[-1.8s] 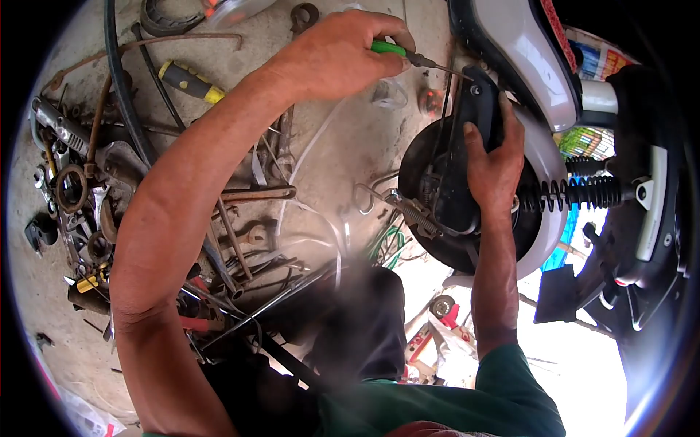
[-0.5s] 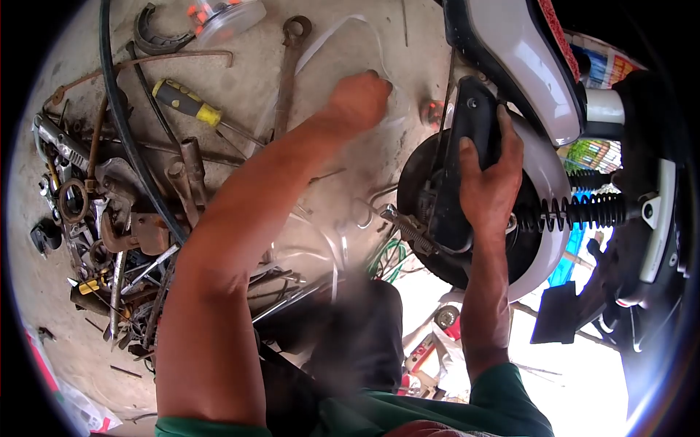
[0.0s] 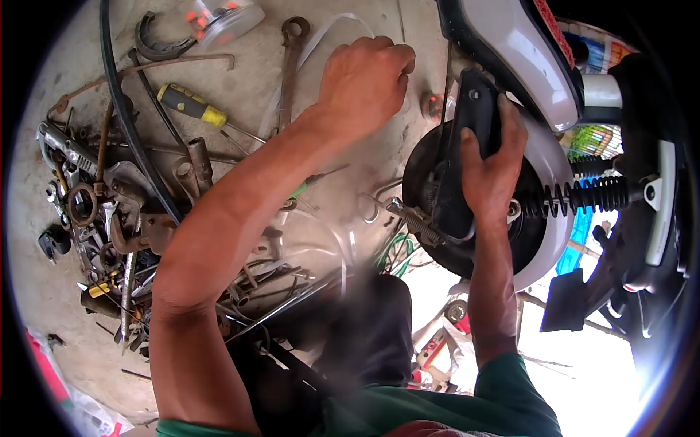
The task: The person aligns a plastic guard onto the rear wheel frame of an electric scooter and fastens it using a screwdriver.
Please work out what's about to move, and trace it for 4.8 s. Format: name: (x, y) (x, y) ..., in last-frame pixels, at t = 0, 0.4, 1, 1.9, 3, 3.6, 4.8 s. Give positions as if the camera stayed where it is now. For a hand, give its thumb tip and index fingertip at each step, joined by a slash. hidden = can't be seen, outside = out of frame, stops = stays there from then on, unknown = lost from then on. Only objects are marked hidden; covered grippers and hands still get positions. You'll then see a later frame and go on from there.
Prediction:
green-handled screwdriver: (311, 180) hidden hidden (416, 135) (413, 128) (420, 99) (420, 96)
small metal screw: hidden hidden hidden (477, 131) (479, 127) (483, 98) (482, 96)
left hand: (405, 78)/(404, 68) (470, 124)/(460, 112) (329, 183)/(332, 168) (400, 145)/(400, 126) (388, 133)/(391, 122) (395, 108)/(397, 96) (396, 104)/(395, 94)
right hand: (473, 134)/(502, 100) (466, 140)/(474, 121) (467, 142)/(475, 131) (471, 141)/(480, 133) (478, 140)/(487, 121) (480, 138)/(508, 109) (481, 137)/(508, 109)

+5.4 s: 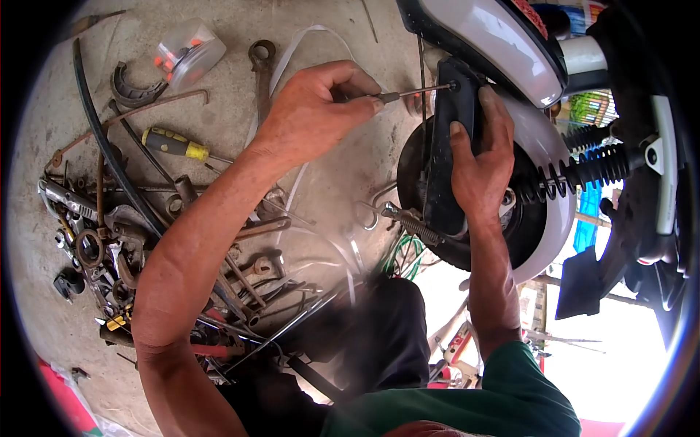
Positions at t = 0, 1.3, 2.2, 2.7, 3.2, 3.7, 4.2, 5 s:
green-handled screwdriver: (388, 97) (398, 104) (434, 83) (422, 78) (411, 65) (405, 54) (397, 55) (390, 55)
small metal screw: (453, 85) (456, 85) (489, 93) (469, 89) (460, 85) stops
left hand: (372, 108)/(370, 99) (382, 114)/(377, 107) (431, 83)/(427, 58) (412, 78)/(408, 66) (407, 65)/(397, 41) (403, 52)/(385, 46) (389, 43)/(379, 44) (383, 41)/(373, 41)

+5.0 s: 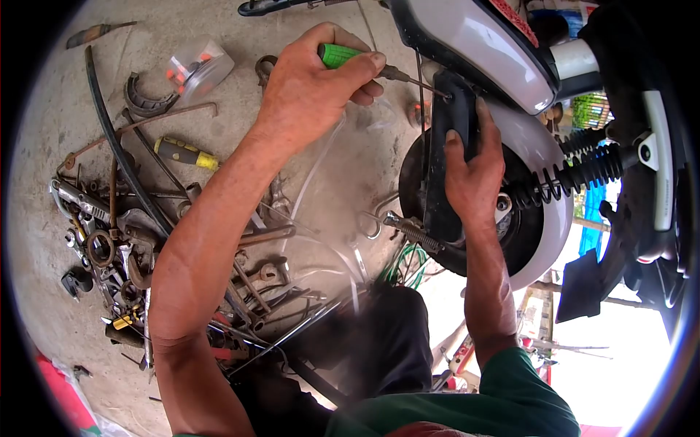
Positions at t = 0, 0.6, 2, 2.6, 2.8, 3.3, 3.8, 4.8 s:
green-handled screwdriver: (385, 71) (395, 75) (393, 82) (397, 86) (399, 80) (401, 44) (406, 33) (420, 114)
left hand: (377, 59)/(369, 59) (397, 77)/(370, 72) (391, 86)/(368, 78) (396, 91)/(373, 80) (399, 85)/(376, 75) (403, 27)/(392, 30) (416, 7)/(400, 21) (413, 128)/(411, 104)
right hand: (455, 135)/(480, 103) (454, 132)/(475, 93) (455, 117)/(463, 91) (454, 117)/(461, 90) (454, 115)/(466, 88) stops

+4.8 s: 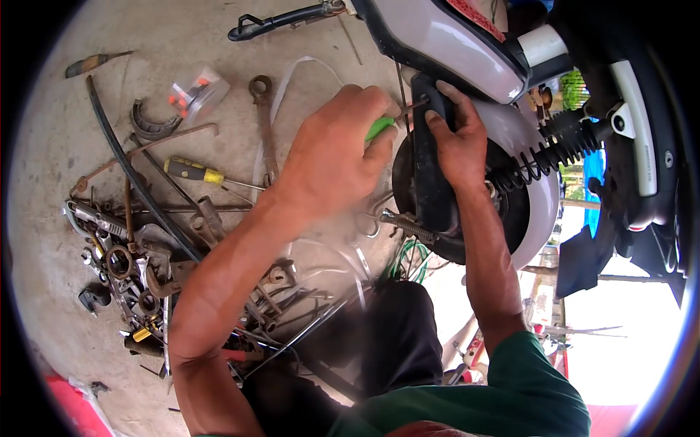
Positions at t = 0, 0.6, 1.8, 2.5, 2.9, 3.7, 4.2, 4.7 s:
green-handled screwdriver: (394, 118) (394, 110) (396, 105) (383, 104) (366, 93) outside (566, 265) (578, 185)
black plastic guard: hidden hidden (433, 157) (431, 166) (434, 171) hidden hidden hidden
left hand: (389, 131)/(385, 111) (384, 124)/(381, 99) (386, 120)/(382, 86) (364, 107)/(366, 73) (349, 91)/(337, 80) outside (541, 362)/(534, 367) (580, 190)/(575, 187)

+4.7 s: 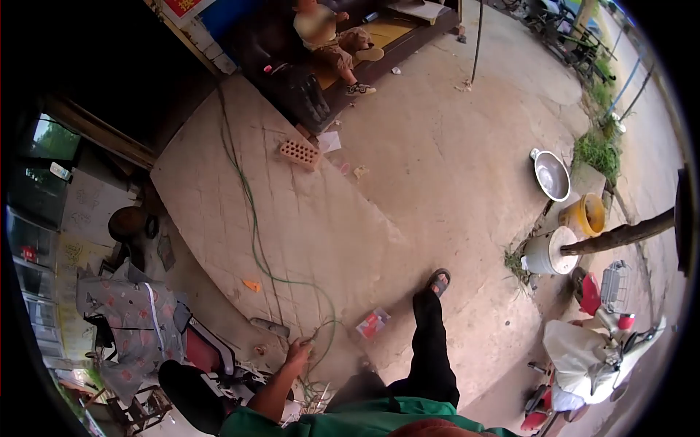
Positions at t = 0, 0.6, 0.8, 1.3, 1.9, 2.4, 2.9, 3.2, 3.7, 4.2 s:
green-handled screwdriver: (310, 341) (351, 227) (364, 190) (345, 102) (303, 5) (295, 16) (309, 31) (319, 34) (336, 40) (343, 48)
left hand: (312, 346)/(312, 342) (369, 248)/(371, 256) (362, 189)/(363, 195) (356, 101)/(354, 101) (305, 3)/(306, 9) (296, 14)/(298, 19) (315, 27)/(319, 31) (325, 30)/(328, 33) (335, 37)/(340, 40) (342, 44)/(346, 47)
right hand: (454, 414)/(451, 417) (473, 129)/(471, 135) (456, 106)/(456, 113) (396, 33)/(395, 38) (323, 20)/(320, 22) (321, 19)/(319, 22) (320, 17)/(318, 18) (323, 19)/(319, 22) (324, 21)/(322, 23) (332, 26)/(331, 29)

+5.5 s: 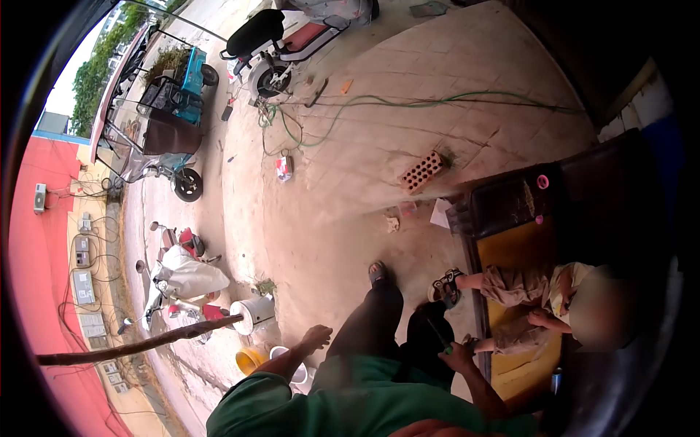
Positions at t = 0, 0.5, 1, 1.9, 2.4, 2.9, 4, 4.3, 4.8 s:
green-handled screwdriver: (444, 344) (377, 322) (254, 277) (290, 294) (419, 344) (443, 345) (455, 341) (466, 338) (440, 330)
left hand: (332, 330)/(331, 333) (280, 326)/(285, 329) (246, 312)/(252, 313) (238, 250)/(241, 250) (339, 282)/(342, 280) (350, 282)/(351, 282) (359, 302)/(358, 302) (354, 303)/(351, 306) (331, 294)/(331, 297)
right hand: (438, 355)/(449, 350) (374, 337)/(384, 333) (250, 293)/(254, 291) (277, 302)/(280, 307) (418, 348)/(412, 346) (441, 349)/(437, 346) (455, 348)/(450, 348) (459, 343)/(459, 342) (434, 338)/(434, 337)

